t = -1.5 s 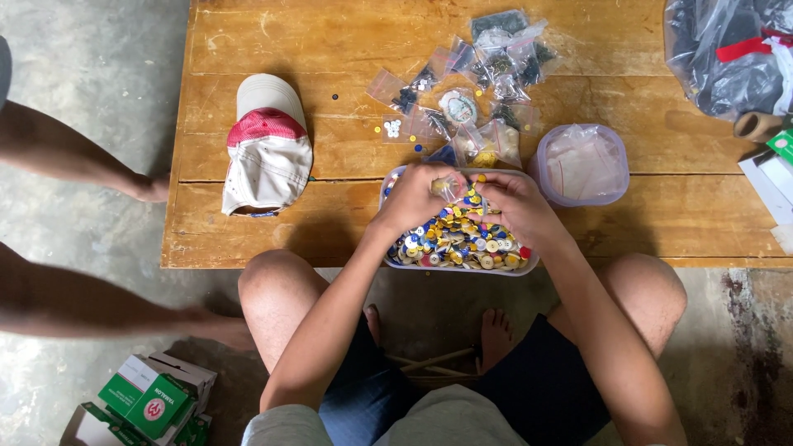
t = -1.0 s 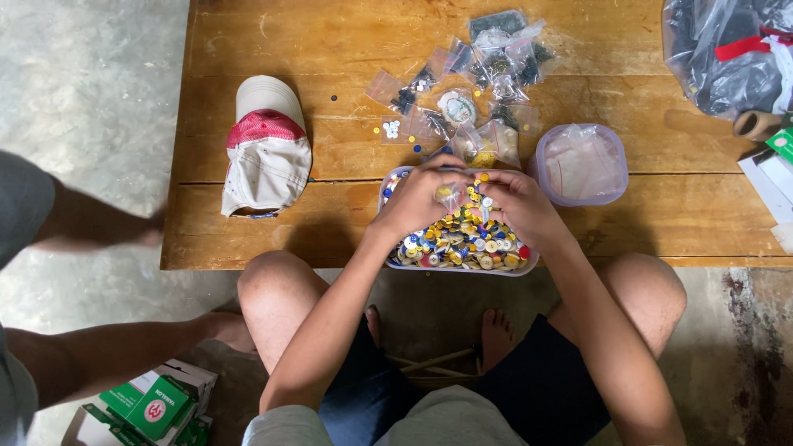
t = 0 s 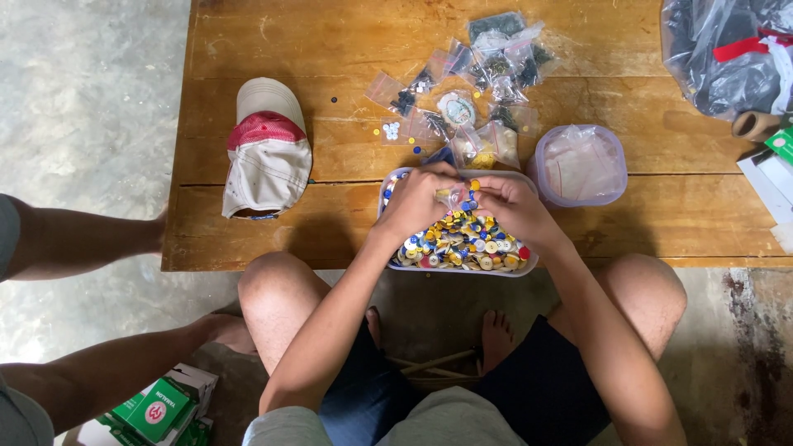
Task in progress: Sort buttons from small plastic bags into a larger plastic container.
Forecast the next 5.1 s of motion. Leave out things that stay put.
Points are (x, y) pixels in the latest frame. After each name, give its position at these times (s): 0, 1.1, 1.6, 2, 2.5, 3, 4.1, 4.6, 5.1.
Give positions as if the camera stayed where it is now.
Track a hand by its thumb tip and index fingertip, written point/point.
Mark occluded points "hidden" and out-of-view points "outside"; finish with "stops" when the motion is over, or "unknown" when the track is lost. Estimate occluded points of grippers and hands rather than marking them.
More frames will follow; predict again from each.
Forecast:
small clear zip bag of yellow buttons: (451, 197) (437, 182) (439, 183) (442, 189) (446, 189) (442, 182) (431, 171) (439, 177) (448, 187)
left hand: (453, 205)/(471, 192) (441, 194)/(455, 181) (444, 193)/(454, 181) (436, 203)/(452, 192) (448, 202)/(463, 187) (464, 189)/(467, 180) (466, 176)/(457, 168) (470, 178)/(467, 171) (469, 195)/(474, 172)
right hand: (471, 198)/(462, 186) (477, 225)/(475, 223) (486, 202)/(485, 205) (474, 216)/(471, 206) (467, 200)/(468, 193) (478, 189)/(469, 179) (470, 193)/(458, 168) (474, 181)/(466, 170) (481, 183)/(467, 173)

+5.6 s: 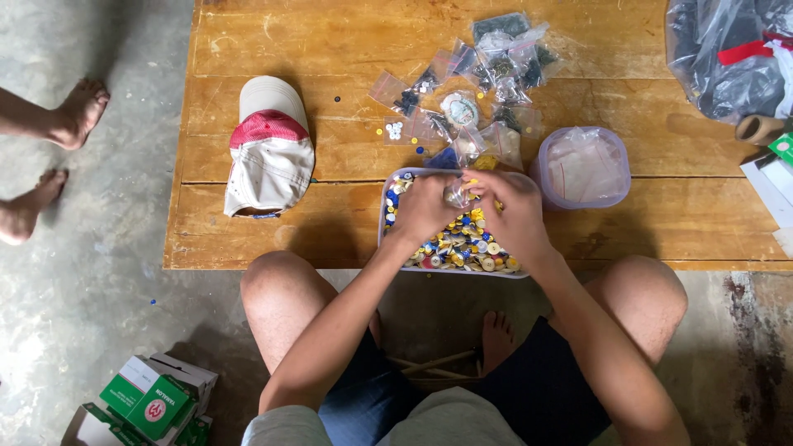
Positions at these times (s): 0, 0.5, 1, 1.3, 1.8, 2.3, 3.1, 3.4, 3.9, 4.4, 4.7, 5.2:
small clear zip bag of yellow buttons: (457, 195) (459, 198) (437, 177) (455, 195) (456, 202) (451, 190) (447, 185) (449, 188) (449, 187) (451, 189) (457, 193) (453, 188)
left hand: (473, 208)/(464, 197) (486, 210)/(469, 201) (451, 191)/(451, 185) (460, 209)/(469, 198) (457, 213)/(469, 202) (468, 198)/(468, 191) (468, 191)/(480, 179) (465, 196)/(476, 178) (465, 195)/(473, 175) (465, 198)/(474, 178) (454, 197)/(474, 183) (457, 195)/(475, 180)
right hand: (487, 188)/(464, 171) (478, 192)/(469, 161) (486, 195)/(480, 189) (485, 222)/(478, 206) (479, 228)/(475, 221) (468, 203)/(472, 186) (487, 180)/(479, 169) (483, 184)/(472, 170) (478, 187)/(468, 172) (473, 190)/(468, 175) (474, 190)/(470, 177) (476, 190)/(474, 170)

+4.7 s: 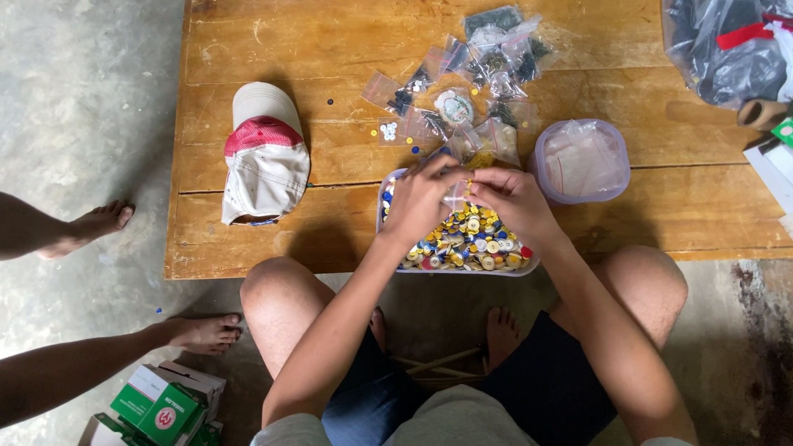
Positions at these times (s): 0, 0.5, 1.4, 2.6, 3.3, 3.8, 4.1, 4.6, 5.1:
small clear zip bag of yellow buttons: (452, 192) (448, 187) (449, 187) (456, 196) (455, 196) (439, 179) (451, 195) (449, 193) (420, 164)
left hand: (450, 196)/(469, 182) (452, 195)/(470, 179) (454, 193)/(473, 175) (448, 207)/(461, 195) (449, 207)/(463, 196) (447, 192)/(450, 183) (463, 207)/(453, 199) (467, 205)/(454, 198) (449, 160)/(432, 164)
right hand: (469, 189)/(465, 176) (471, 189)/(468, 168) (479, 180)/(469, 168) (478, 183)/(464, 169) (480, 183)/(464, 169) (489, 176)/(480, 158) (476, 183)/(473, 162) (464, 193)/(453, 178) (469, 216)/(464, 204)

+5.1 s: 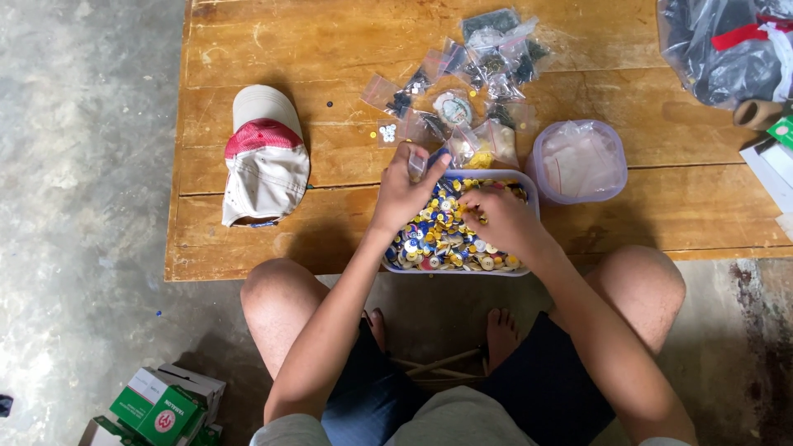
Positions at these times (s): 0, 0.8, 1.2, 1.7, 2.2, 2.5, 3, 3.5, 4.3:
small clear zip bag of yellow buttons: (418, 164) (441, 206) (440, 206) (431, 192) (432, 189) (438, 198) (447, 212) (436, 176) (456, 191)
left hand: (446, 159)/(430, 164) (439, 213)/(445, 208) (430, 217)/(440, 210) (425, 208)/(432, 195) (431, 204)/(436, 194) (437, 210)/(440, 198) (438, 222)/(450, 209) (461, 183)/(438, 172) (474, 202)/(468, 180)
right hand: (467, 215)/(462, 204) (466, 208)/(455, 199) (464, 217)/(456, 210) (457, 218)/(452, 206) (457, 216)/(451, 204) (462, 218)/(457, 206) (465, 221)/(465, 211) (460, 210)/(455, 203) (474, 190)/(462, 174)

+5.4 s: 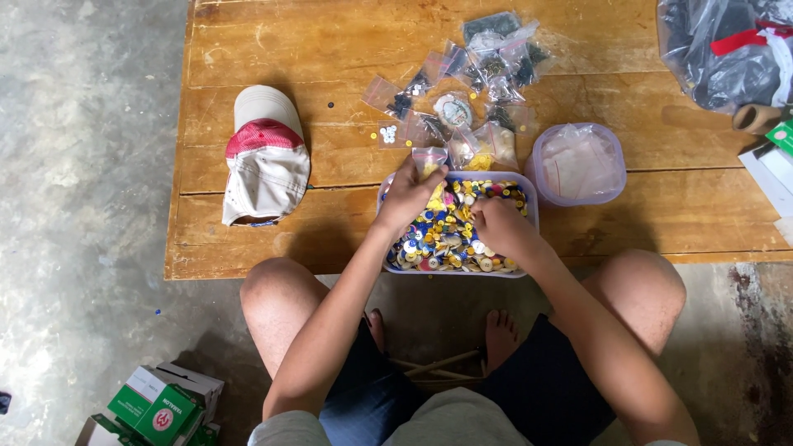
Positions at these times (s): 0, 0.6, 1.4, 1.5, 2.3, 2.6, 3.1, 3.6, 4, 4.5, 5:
small clear zip bag of yellow buttons: (429, 164) (443, 186) (441, 183) (439, 180) (446, 185) (443, 178) (457, 200) (461, 205) (464, 206) (461, 201) (456, 190)
left hand: (442, 168)/(433, 158) (456, 206)/(446, 182) (461, 196)/(456, 181) (461, 195)/(454, 180) (467, 197)/(464, 183) (460, 193)/(460, 177) (456, 214)/(472, 195) (454, 216)/(472, 202) (452, 217)/(473, 201) (464, 215)/(473, 202) (463, 205)/(472, 190)
right hand: (478, 214)/(479, 226) (477, 206)/(463, 196) (463, 193)/(459, 185) (465, 190)/(463, 180) (472, 181)/(467, 179) (484, 190)/(471, 174) (480, 195)/(468, 165) (480, 200)/(468, 168) (484, 201)/(469, 169) (480, 209)/(466, 171) (473, 199)/(469, 172)

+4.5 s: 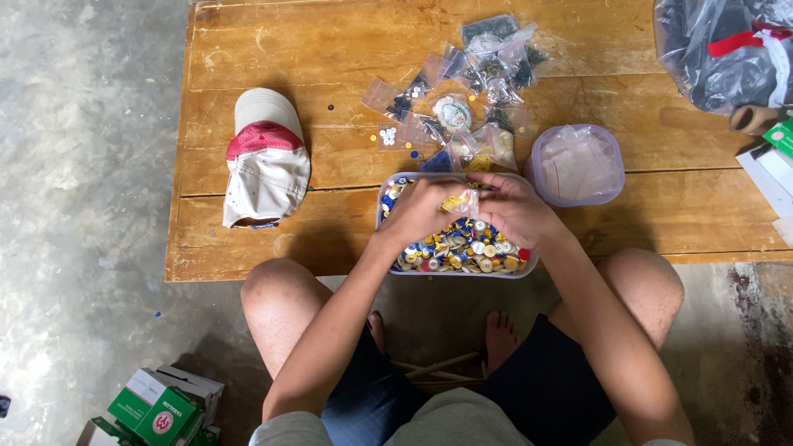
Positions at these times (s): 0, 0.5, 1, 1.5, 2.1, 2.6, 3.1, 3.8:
small clear zip bag of yellow buttons: (461, 202) (456, 191) (458, 195) (454, 192) (452, 187) (444, 174) stops
left hand: (464, 216)/(473, 203) (462, 206)/(471, 191) (462, 211)/(468, 196) (461, 203)/(471, 188) (463, 199)/(471, 184) (460, 185)/(464, 167) (462, 185)/(464, 173) (466, 188)/(463, 176)
right hand: (480, 210)/(466, 173) (473, 200)/(468, 174) (470, 203)/(462, 178) (477, 196)/(473, 170) (476, 193)/(477, 172) (477, 174)/(470, 181) (471, 194)/(468, 174) (466, 193)/(468, 180)

